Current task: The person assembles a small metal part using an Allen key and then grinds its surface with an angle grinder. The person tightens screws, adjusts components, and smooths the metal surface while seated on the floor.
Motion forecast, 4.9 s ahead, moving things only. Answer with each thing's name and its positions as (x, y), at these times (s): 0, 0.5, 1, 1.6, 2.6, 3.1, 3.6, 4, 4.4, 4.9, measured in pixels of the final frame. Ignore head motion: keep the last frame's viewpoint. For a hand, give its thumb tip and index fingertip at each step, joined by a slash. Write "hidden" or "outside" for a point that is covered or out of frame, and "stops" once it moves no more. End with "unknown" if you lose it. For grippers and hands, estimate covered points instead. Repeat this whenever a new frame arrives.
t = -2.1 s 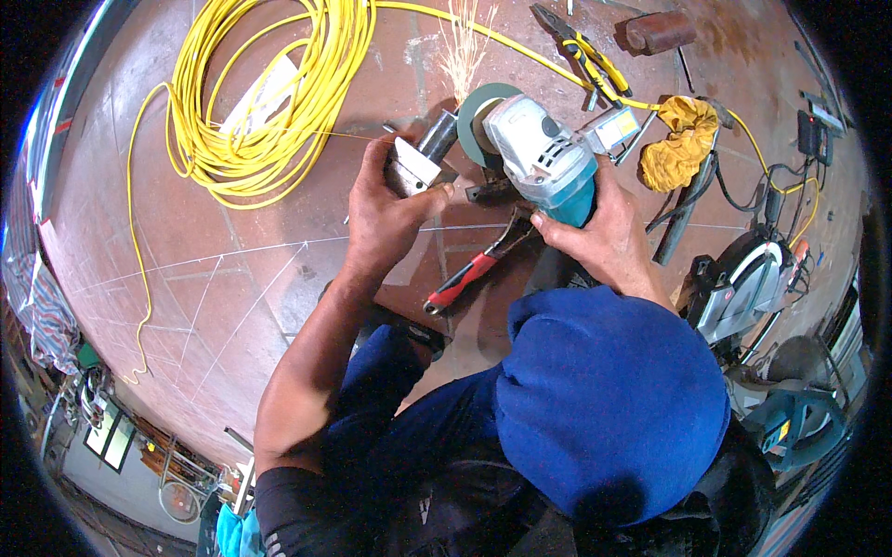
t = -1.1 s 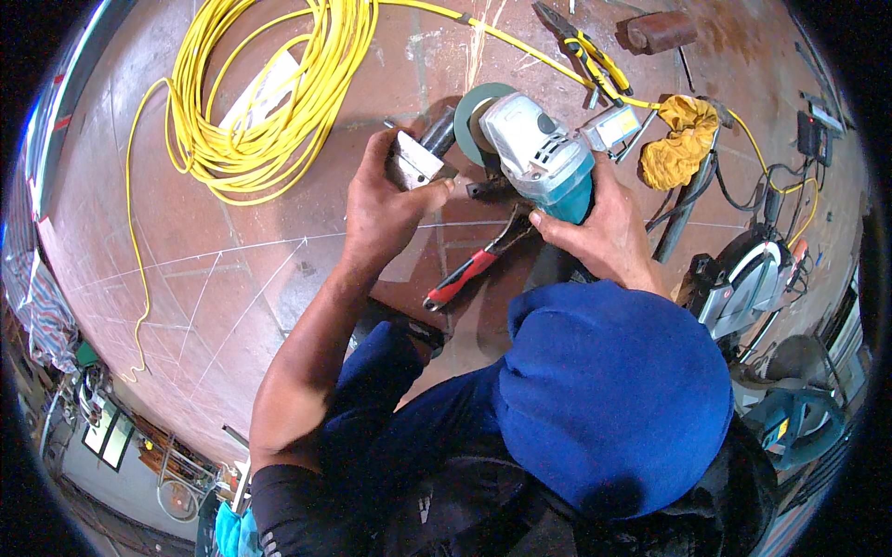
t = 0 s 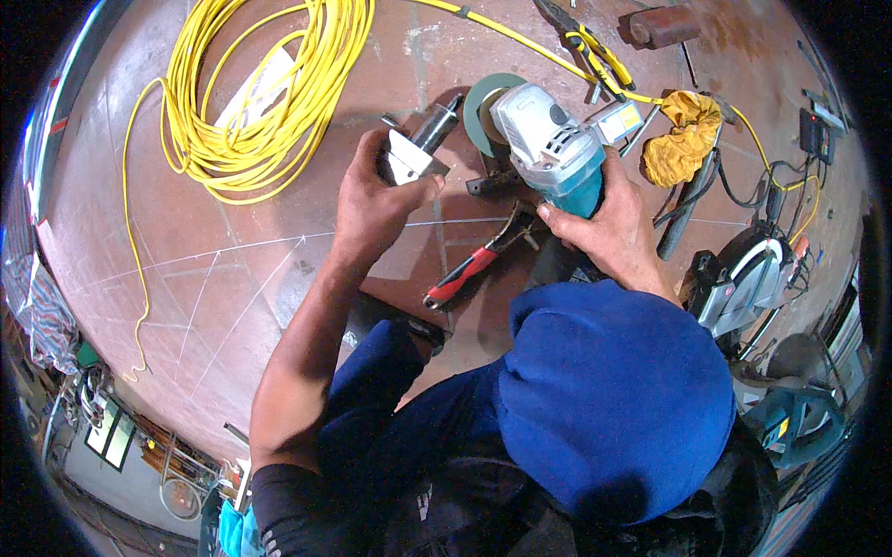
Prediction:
teal angle grinder: (553, 153) (546, 161) (543, 159) (544, 156) (544, 156) (595, 148) (687, 110) (764, 127) (765, 108) (760, 83)
metal block with cylindrical shaft: (415, 152) (421, 157) (423, 161) (420, 171) (421, 180) (414, 146) (429, 111) stops
left hand: (435, 181)/(404, 141) (437, 183)/(404, 127) (440, 180)/(418, 144) (411, 167)/(438, 160) (390, 164)/(445, 172) (416, 174)/(394, 127) (577, 259)/(619, 241) (651, 232)/(688, 224) (714, 229)/(741, 183) (409, 151)/(426, 90)
right hand: (544, 210)/(588, 145) (539, 213)/(574, 160) (538, 214)/(571, 161) (537, 213)/(574, 159) (538, 215)/(567, 151) (584, 171)/(587, 142) (677, 79)/(596, 66) (723, 88)/(656, 56) (757, 101)/(700, 77) (774, 82)/(740, 62)

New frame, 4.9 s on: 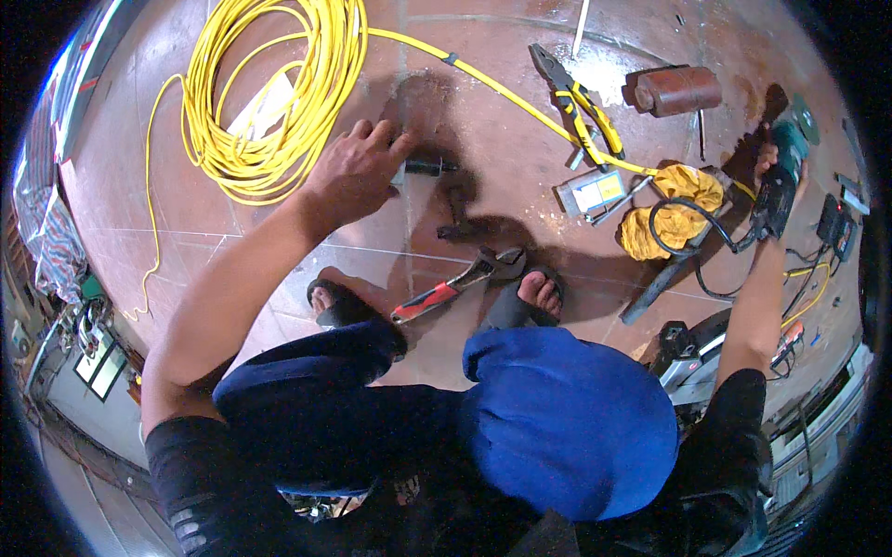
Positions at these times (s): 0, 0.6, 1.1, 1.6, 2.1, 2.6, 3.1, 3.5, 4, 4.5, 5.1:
teal angle grinder: (785, 164) (782, 186) (720, 233) stops
metal block with cylindrical shaft: (404, 167) (405, 195) (280, 328) (239, 346) (244, 340) (273, 314) (290, 304) (279, 309) (284, 301) (278, 310) (305, 311)
left hand: (388, 189)/(409, 133) (408, 234)/(404, 190) (334, 326)/(318, 265) (243, 303)/(300, 296) (230, 302)/(298, 282) (264, 254)/(334, 268) (269, 251)/(332, 264) (291, 325)/(318, 251) (327, 307)/(297, 246) (327, 313)/(290, 253) (329, 315)/(297, 244)
right hand: (802, 165)/(769, 134) (793, 193)/(802, 191) (309, 247)/(350, 271) (270, 311)/(272, 269) (233, 281)/(268, 274) (289, 277)/(296, 255) (290, 254)/(337, 243) (295, 280)/(315, 255) (311, 273)/(329, 250) (321, 296)/(308, 259) (365, 278)/(366, 261)

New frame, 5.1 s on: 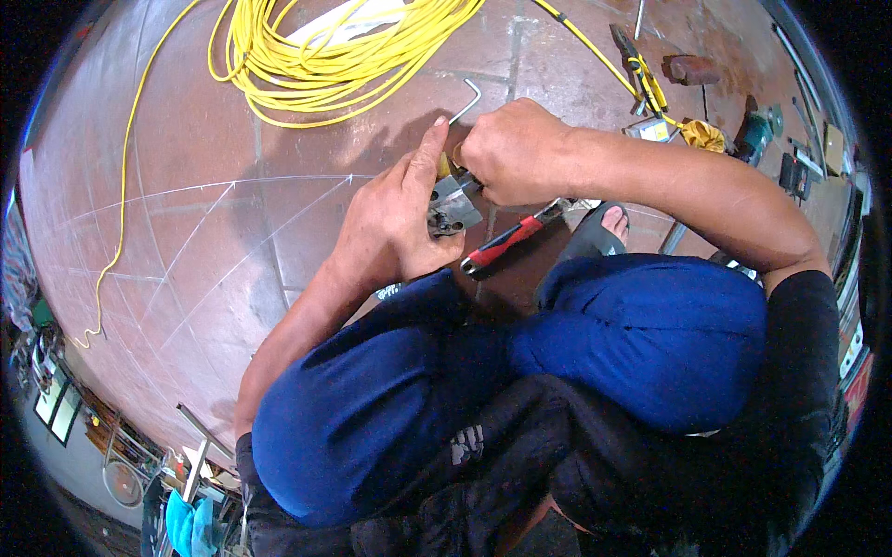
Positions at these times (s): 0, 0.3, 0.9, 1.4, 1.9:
left hand: (448, 230)/(440, 124) (443, 228)/(446, 138) (462, 233)/(452, 159) (460, 231)/(438, 152) (463, 218)/(436, 147)
right hand: (496, 183)/(492, 168) (484, 173)/(488, 166) (490, 194)/(490, 183) (485, 210)/(464, 179) (482, 182)/(472, 159)

